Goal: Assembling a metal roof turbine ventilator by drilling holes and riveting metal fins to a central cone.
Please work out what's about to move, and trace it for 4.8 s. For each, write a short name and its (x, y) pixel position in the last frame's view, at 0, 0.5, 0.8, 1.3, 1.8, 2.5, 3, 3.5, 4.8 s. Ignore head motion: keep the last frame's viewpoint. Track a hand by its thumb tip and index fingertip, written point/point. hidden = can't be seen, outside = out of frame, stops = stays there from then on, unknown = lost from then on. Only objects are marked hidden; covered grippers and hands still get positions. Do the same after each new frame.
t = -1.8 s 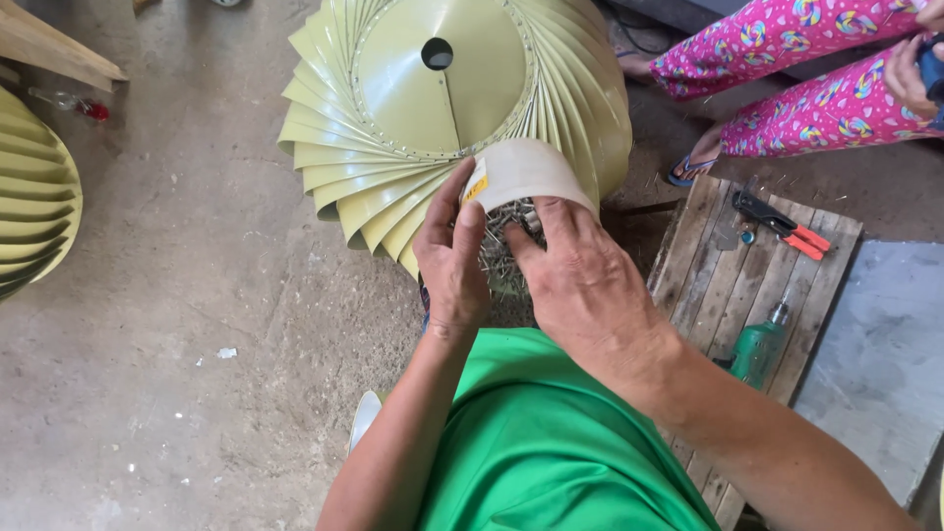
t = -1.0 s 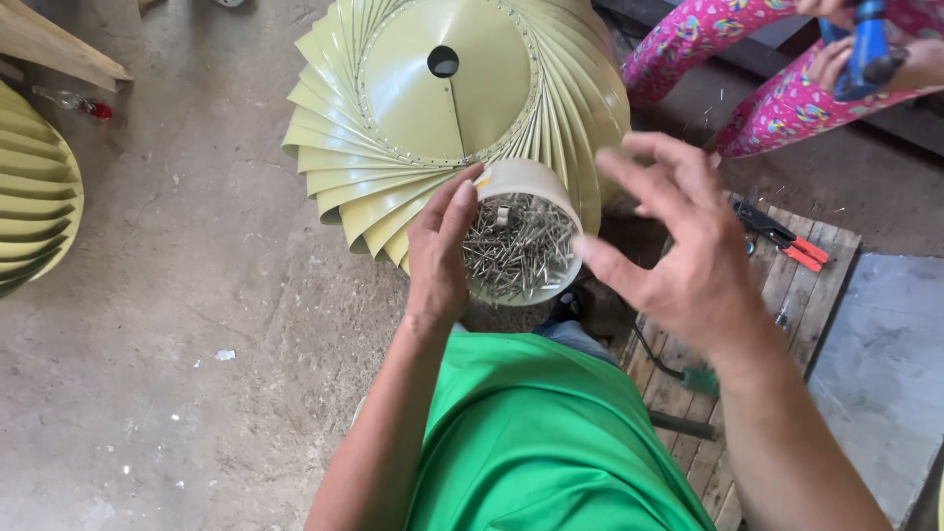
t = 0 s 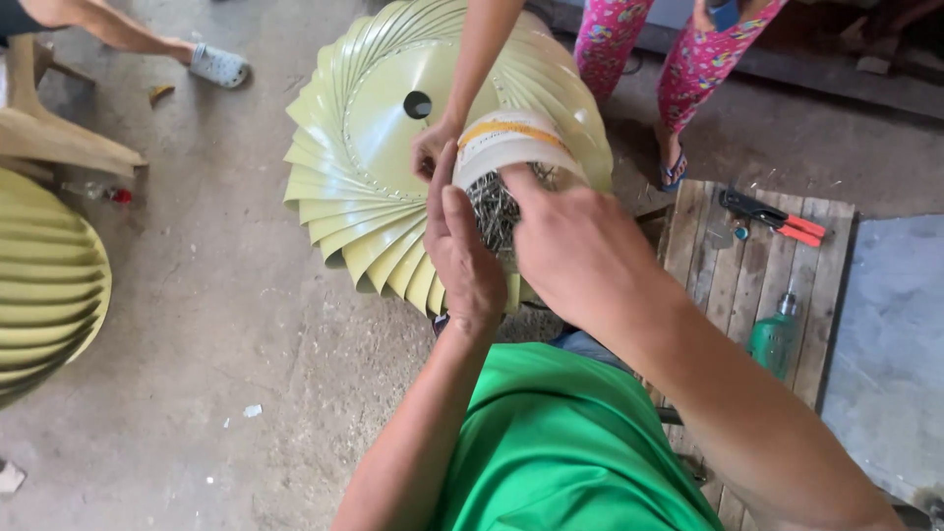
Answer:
white plastic tub of rivets: (516, 177) (501, 184) (514, 187) (514, 193) (514, 195) (514, 208) (515, 212) (512, 217) (515, 209)
left hand: (446, 187)/(454, 143) (429, 187)/(436, 147) (437, 190)/(450, 149) (449, 192)/(450, 158) (457, 191)/(451, 160) (463, 189)/(455, 164) (466, 193)/(458, 169) (468, 202)/(454, 175) (475, 211)/(456, 184)
right hand: (535, 215)/(515, 164) (545, 252)/(522, 186) (529, 237)/(505, 175) (558, 239)/(540, 181) (548, 233)/(526, 188) (564, 243)/(529, 194) (566, 249)/(533, 213) (552, 236)/(536, 211) (515, 235)/(524, 245)

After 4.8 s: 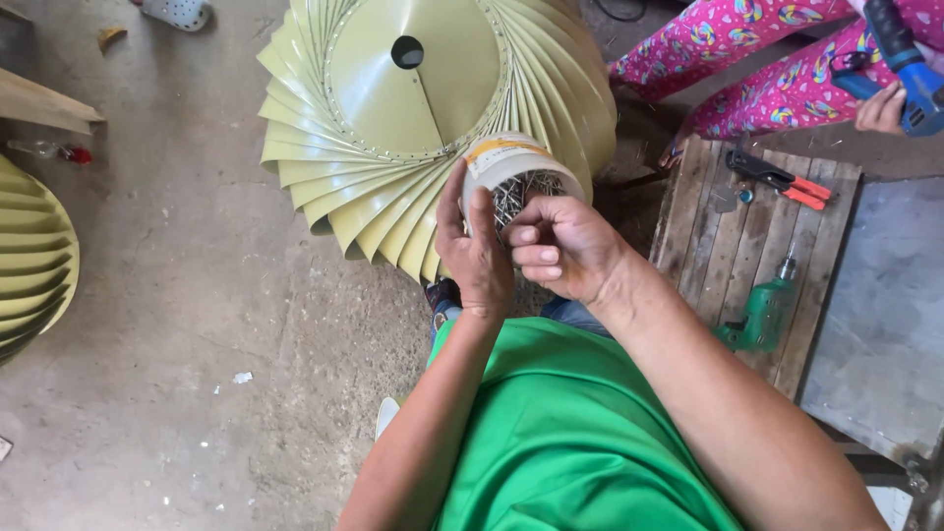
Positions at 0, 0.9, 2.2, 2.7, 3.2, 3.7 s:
white plastic tub of rivets: (524, 184) (515, 194) (530, 204) (541, 212) (581, 239) (679, 255)
left hand: (483, 187)/(461, 159) (450, 186)/(454, 161) (442, 188)/(471, 158) (462, 192)/(487, 169) (535, 199)/(546, 191) (652, 197)/(663, 206)
right hand: (523, 211)/(533, 222) (535, 239)/(509, 214) (572, 228)/(573, 202) (548, 246)/(548, 225) (600, 259)/(606, 231) (746, 272)/(741, 235)

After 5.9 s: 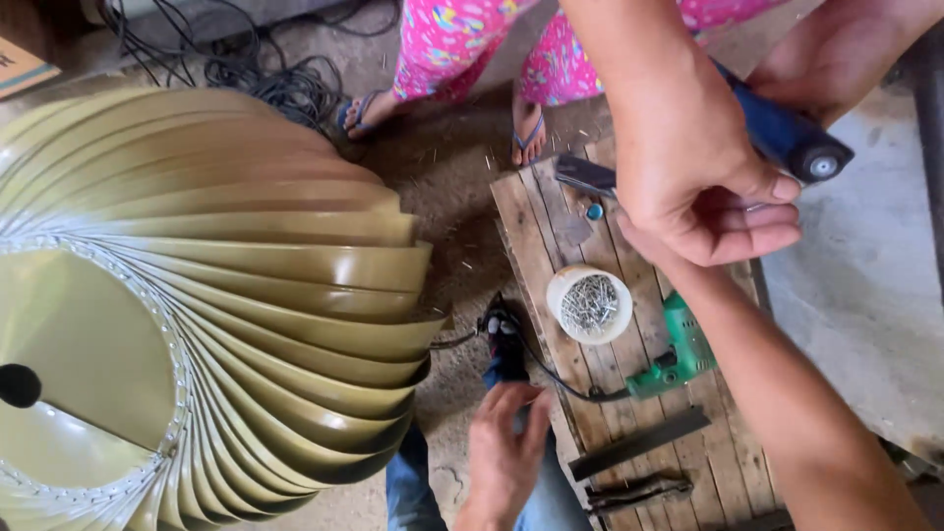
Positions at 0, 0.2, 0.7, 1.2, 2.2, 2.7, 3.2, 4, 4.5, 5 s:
hand riveter with orange handles: (597, 180) (687, 302) (651, 481) (665, 448) (330, 524) outside outside outside outside outside
single blind rivet: hidden hidden hidden (612, 291) outside outside outside outside outside outside
left hand: (550, 396)/(546, 393) (632, 268)/(625, 261) (598, 282)/(596, 271) (601, 300)/(604, 301) outside outside outside outside outside outside
right hand: (588, 34)/(597, 8) (678, 300)/(671, 291) (654, 504)/(658, 479) (659, 471)/(681, 432) outside outside outside outside outside outside

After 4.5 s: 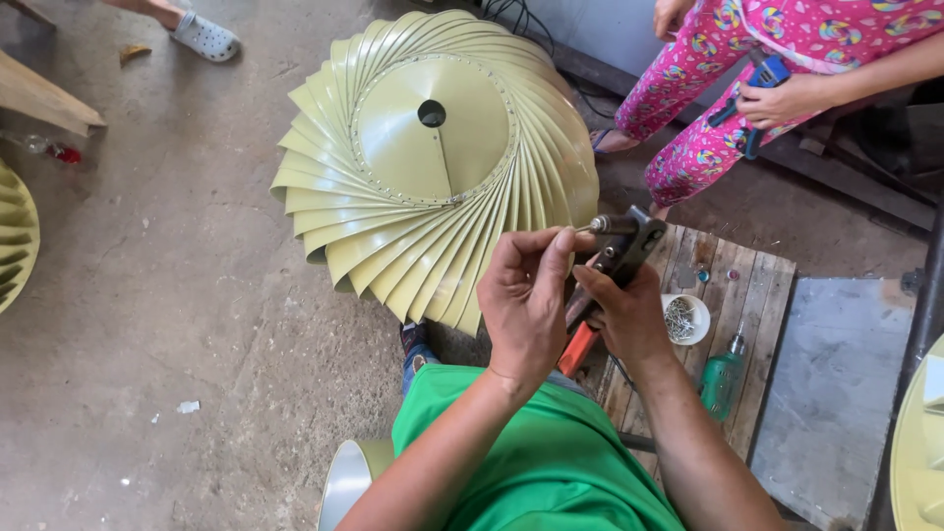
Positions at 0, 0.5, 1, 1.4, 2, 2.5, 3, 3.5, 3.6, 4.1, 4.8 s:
hand riveter with orange handles: (608, 280) (594, 288) (601, 274) (588, 286) (608, 262) (580, 270) (564, 319) (554, 286) (549, 271) (564, 266) (560, 306)
single blind rivet: (584, 229) (597, 226) (610, 222) (622, 220) hidden hidden hidden (511, 227) (502, 217) (535, 215) (544, 330)
left hand: (566, 238)/(566, 235) (519, 232)/(522, 232) (548, 282)/(529, 291) (595, 227)/(596, 218) (606, 238)/(603, 227) (522, 204)/(535, 194) (581, 226)/(571, 238) (461, 224)/(455, 223) (436, 221)/(432, 225) (445, 174)/(440, 169) (465, 155)/(469, 148)
right hand: (587, 272)/(591, 266) (571, 280)/(579, 276) (589, 284)/(582, 247) (571, 282)/(568, 268) (569, 275)/(570, 261) (551, 282)/(558, 250) (562, 338)/(569, 332) (539, 279)/(546, 293) (531, 260)/(539, 274) (560, 257)/(554, 266) (535, 360)/(522, 357)

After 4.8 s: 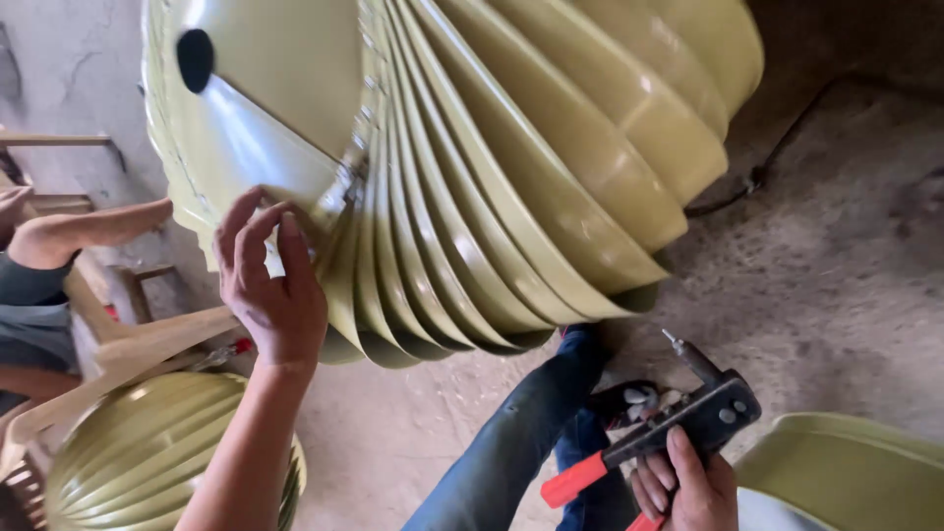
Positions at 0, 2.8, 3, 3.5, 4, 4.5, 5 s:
hand riveter with orange handles: (667, 435) outside outside outside outside outside hidden
small gray sheet metal piece: hidden hidden hidden hidden hidden (638, 307) (521, 343)
right hand: (677, 431)/(650, 418) outside/(938, 74) (938, 63)/(935, 58) outside outside (640, 320)/(630, 308) (510, 345)/(507, 344)

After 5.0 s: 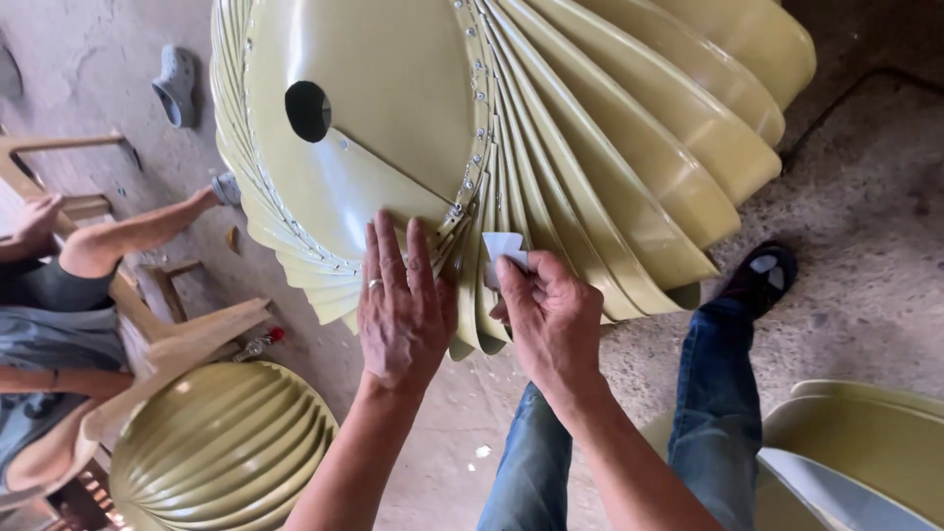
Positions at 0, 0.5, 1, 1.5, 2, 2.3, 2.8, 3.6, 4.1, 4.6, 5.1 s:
small gray sheet metal piece: (503, 255) (482, 239) (482, 229) (480, 223) (483, 216) (477, 231) (461, 251) (457, 248) (466, 254) (476, 237) (468, 232)
left hand: (445, 276)/(407, 216) (438, 279)/(414, 232) (438, 276)/(413, 234) (435, 278)/(409, 234) (428, 276)/(408, 235) (426, 276)/(414, 236) (429, 284)/(431, 252) (441, 296)/(444, 264) (440, 295)/(449, 261) (433, 297)/(446, 259) (431, 298)/(443, 258)
right hand: (502, 265)/(502, 267) (476, 238)/(474, 241) (485, 224)/(486, 232) (475, 224)/(478, 231) (491, 223)/(495, 219) (485, 221)/(485, 228) (457, 264)/(461, 268) (449, 255)/(446, 258) (475, 261)/(462, 256) (471, 241)/(471, 243) (470, 234)/(467, 244)

